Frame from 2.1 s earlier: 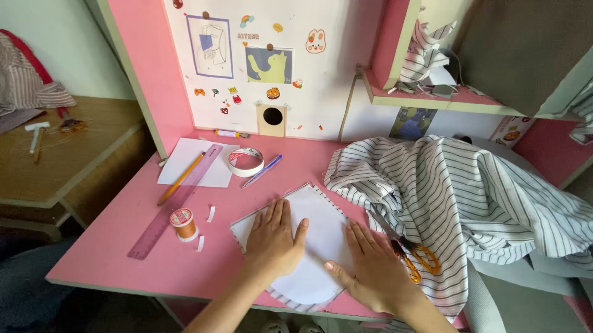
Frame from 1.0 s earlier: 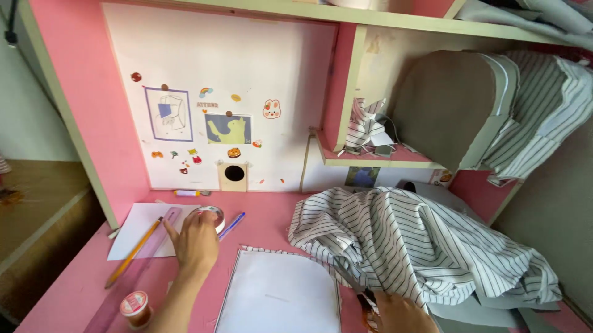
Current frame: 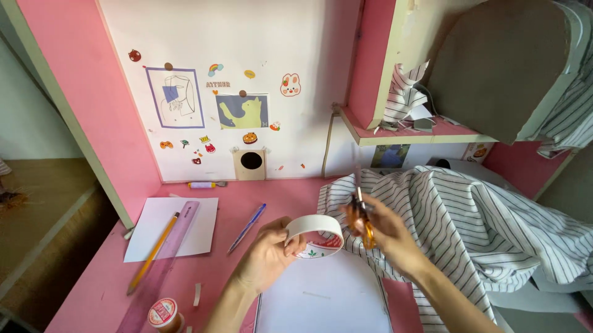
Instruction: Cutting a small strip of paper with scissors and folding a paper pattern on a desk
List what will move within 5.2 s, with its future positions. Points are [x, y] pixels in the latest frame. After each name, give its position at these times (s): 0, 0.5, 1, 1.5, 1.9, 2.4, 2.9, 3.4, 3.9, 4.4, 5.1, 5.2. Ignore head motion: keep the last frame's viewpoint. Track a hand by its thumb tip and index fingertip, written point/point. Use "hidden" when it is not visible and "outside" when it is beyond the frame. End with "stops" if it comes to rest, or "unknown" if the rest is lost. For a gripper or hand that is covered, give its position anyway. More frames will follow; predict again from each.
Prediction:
white tape roll: [314, 236] [314, 250] [330, 256] [336, 250] [341, 241] [329, 241] [328, 228] [329, 226] [329, 226] [329, 227] [336, 221] [331, 226]
orange-handled scissors: [361, 211] [342, 241] [359, 225] [355, 226] [360, 221] [358, 230] [353, 254] [350, 253] [347, 255] [346, 256] [350, 233] [352, 232]
left hand: [289, 232]/[285, 241] [294, 217]/[292, 246] [325, 248]/[329, 267] [314, 257]/[314, 288] [340, 258]/[326, 224] [314, 243]/[314, 229] [322, 237]/[305, 217] [321, 242]/[299, 220] [318, 241]/[301, 231] [322, 244]/[303, 226] [314, 234]/[315, 237] [329, 241]/[310, 218]
right hand: [356, 224]/[350, 198] [333, 267]/[328, 235] [351, 236]/[339, 218] [340, 246]/[342, 220] [346, 235]/[352, 212] [340, 260]/[339, 226] [338, 256]/[340, 240] [342, 252]/[338, 242] [350, 252]/[339, 241] [351, 253]/[338, 240] [330, 248]/[345, 236] [329, 247]/[344, 235]

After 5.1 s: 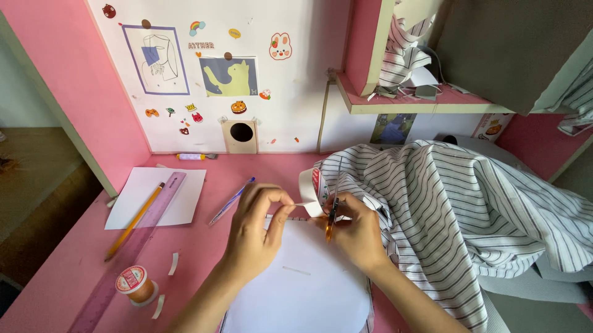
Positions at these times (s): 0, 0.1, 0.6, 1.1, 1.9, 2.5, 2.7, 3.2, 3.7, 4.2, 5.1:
white tape roll: [312, 191] [311, 199] [291, 199] [277, 198] [268, 198] [208, 201] [207, 194] [212, 201] stops
orange-handled scissors: [333, 207] [335, 206] [331, 208] [328, 205] [352, 185] [341, 194] [340, 194] [325, 213] [319, 222] [309, 236] [308, 233]
rectangular piece of white tape: hidden hidden hidden [277, 175] [265, 175] [238, 175] [253, 174] [269, 182] [268, 179] [284, 190] [282, 193]
left hand: [286, 204]/[288, 208] [300, 212]/[281, 187] [305, 215]/[286, 190] [278, 213]/[273, 185] [269, 217]/[259, 176] [234, 201]/[234, 179] [253, 198]/[242, 179] [270, 187]/[266, 189] [267, 185]/[248, 159] [282, 199]/[263, 175] [282, 199]/[260, 179]
right hand: [311, 222]/[328, 211] [310, 222]/[327, 210] [307, 228]/[316, 203] [338, 222]/[332, 194] [349, 210]/[355, 181] [347, 218]/[346, 188] [343, 219]/[344, 188] [310, 225]/[318, 206] [308, 232]/[303, 224] [293, 252]/[296, 230] [289, 250]/[304, 239]

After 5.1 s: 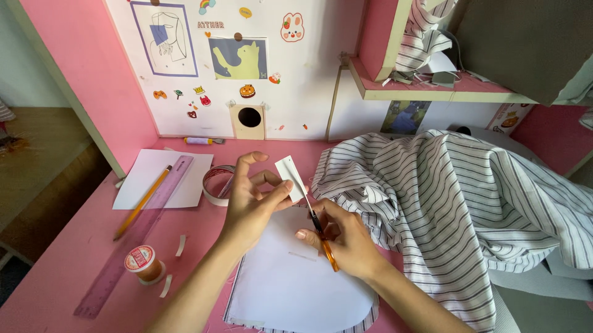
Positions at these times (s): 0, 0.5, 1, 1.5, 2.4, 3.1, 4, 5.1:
orange-handled scissors: [316, 220] [316, 221] [313, 223] [315, 229] [316, 232] [318, 222] [318, 222] [371, 186]
rectangular piece of white tape: [291, 179] [289, 180] [287, 184] [285, 185] [291, 192] [300, 198] [297, 194] [358, 92]
thin white tape strip: hidden hidden hidden hidden hidden [311, 183] [306, 179] [376, 119]
left hand: [291, 185]/[269, 163] [288, 185]/[269, 163] [277, 171]/[274, 176] [277, 170]/[273, 178] [288, 180]/[282, 178] [291, 182]/[289, 190] [288, 181]/[292, 180] [372, 98]/[357, 81]
right hand: [297, 236]/[312, 226] [298, 235]/[315, 229] [294, 238]/[321, 232] [296, 242]/[310, 233] [298, 245]/[297, 232] [294, 233]/[306, 218] [297, 239]/[308, 224] [352, 184]/[357, 183]

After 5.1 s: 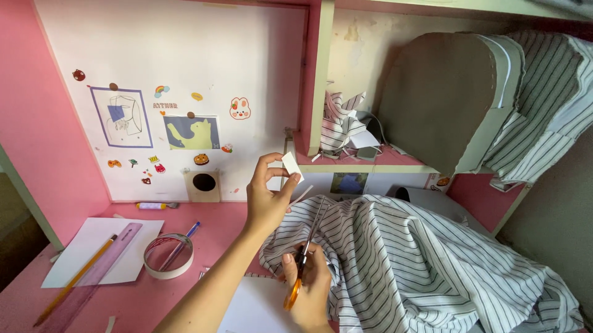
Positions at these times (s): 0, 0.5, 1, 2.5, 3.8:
orange-handled scissors: [302, 257] [301, 257] [287, 256] [312, 261] [312, 261]
white paper pattern on striped fabric piece: [259, 305] [259, 305] [259, 305] [259, 305] [258, 261]
thin white tape strip: [303, 193] [268, 210] [234, 225] stops
left hand: [298, 175]/[285, 160] [307, 185]/[283, 157] [230, 226]/[206, 194] [247, 291]/[250, 287] [250, 281]/[252, 281]
right hand: [285, 255]/[292, 253] [287, 252]/[292, 253] [265, 262]/[305, 235] [283, 266]/[279, 267] [263, 281]/[265, 270]

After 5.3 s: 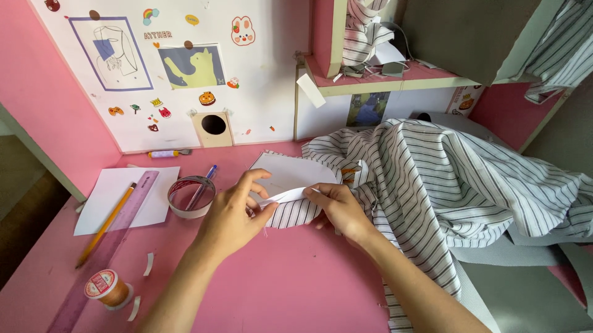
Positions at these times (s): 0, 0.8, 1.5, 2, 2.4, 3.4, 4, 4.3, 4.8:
white paper pattern on striped fabric piece: [291, 185] [288, 186] [289, 181] [286, 177] [286, 176] [283, 181] [286, 179] [282, 174] [281, 176]
thin white tape strip: [274, 199] [282, 197] [279, 199] [286, 195] [289, 198] [288, 199] [285, 196] [287, 194] [283, 191]
left hand: [270, 208]/[267, 178] [279, 199]/[257, 181] [258, 203]/[265, 191] [279, 199]/[276, 194] [283, 203]/[286, 191] [278, 206]/[275, 204] [277, 198]/[267, 198] [283, 196]/[283, 193] [274, 201]/[272, 196]
right hand: [307, 192]/[299, 198] [302, 197]/[296, 204] [293, 204]/[287, 199] [294, 194]/[287, 195] [296, 195]/[288, 198] [291, 202]/[292, 199] [297, 195]/[290, 195] [295, 195]/[287, 195] [297, 191]/[291, 188]

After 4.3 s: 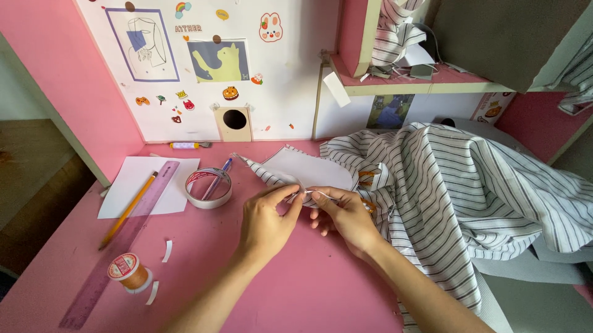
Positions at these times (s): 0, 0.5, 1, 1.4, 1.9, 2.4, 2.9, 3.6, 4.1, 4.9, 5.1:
white paper pattern on striped fabric piece: [302, 172] [301, 174] [298, 182] [299, 196] [303, 193] [306, 193] [308, 193] [311, 196] [346, 180] [294, 210] [278, 238]
thin white tape strip: [306, 192] [301, 189] [205, 238] [183, 266] [183, 266] [190, 259] hidden hidden hidden hidden hidden
small white paper scrap: [168, 251] [168, 251] [168, 251] [168, 251] [168, 251] [183, 258] hidden hidden hidden hidden hidden
left hand: [302, 194]/[303, 191] [293, 199]/[292, 193] [199, 250]/[195, 257] [171, 303]/[152, 290] [170, 272]/[170, 251] [178, 263]/[180, 246] [158, 263]/[176, 262] [391, 82]/[396, 98] [416, 29]/[432, 37] [300, 228]/[294, 202] [295, 267]/[285, 230]
right hand: [314, 194]/[305, 193] [317, 189]/[309, 187] [338, 182]/[315, 193] [339, 190]/[335, 200] [328, 194]/[327, 210] [326, 199]/[325, 214] [321, 206]/[333, 228] [327, 195]/[338, 219] [328, 196]/[334, 211] [366, 191]/[345, 176] [338, 206]/[308, 184]

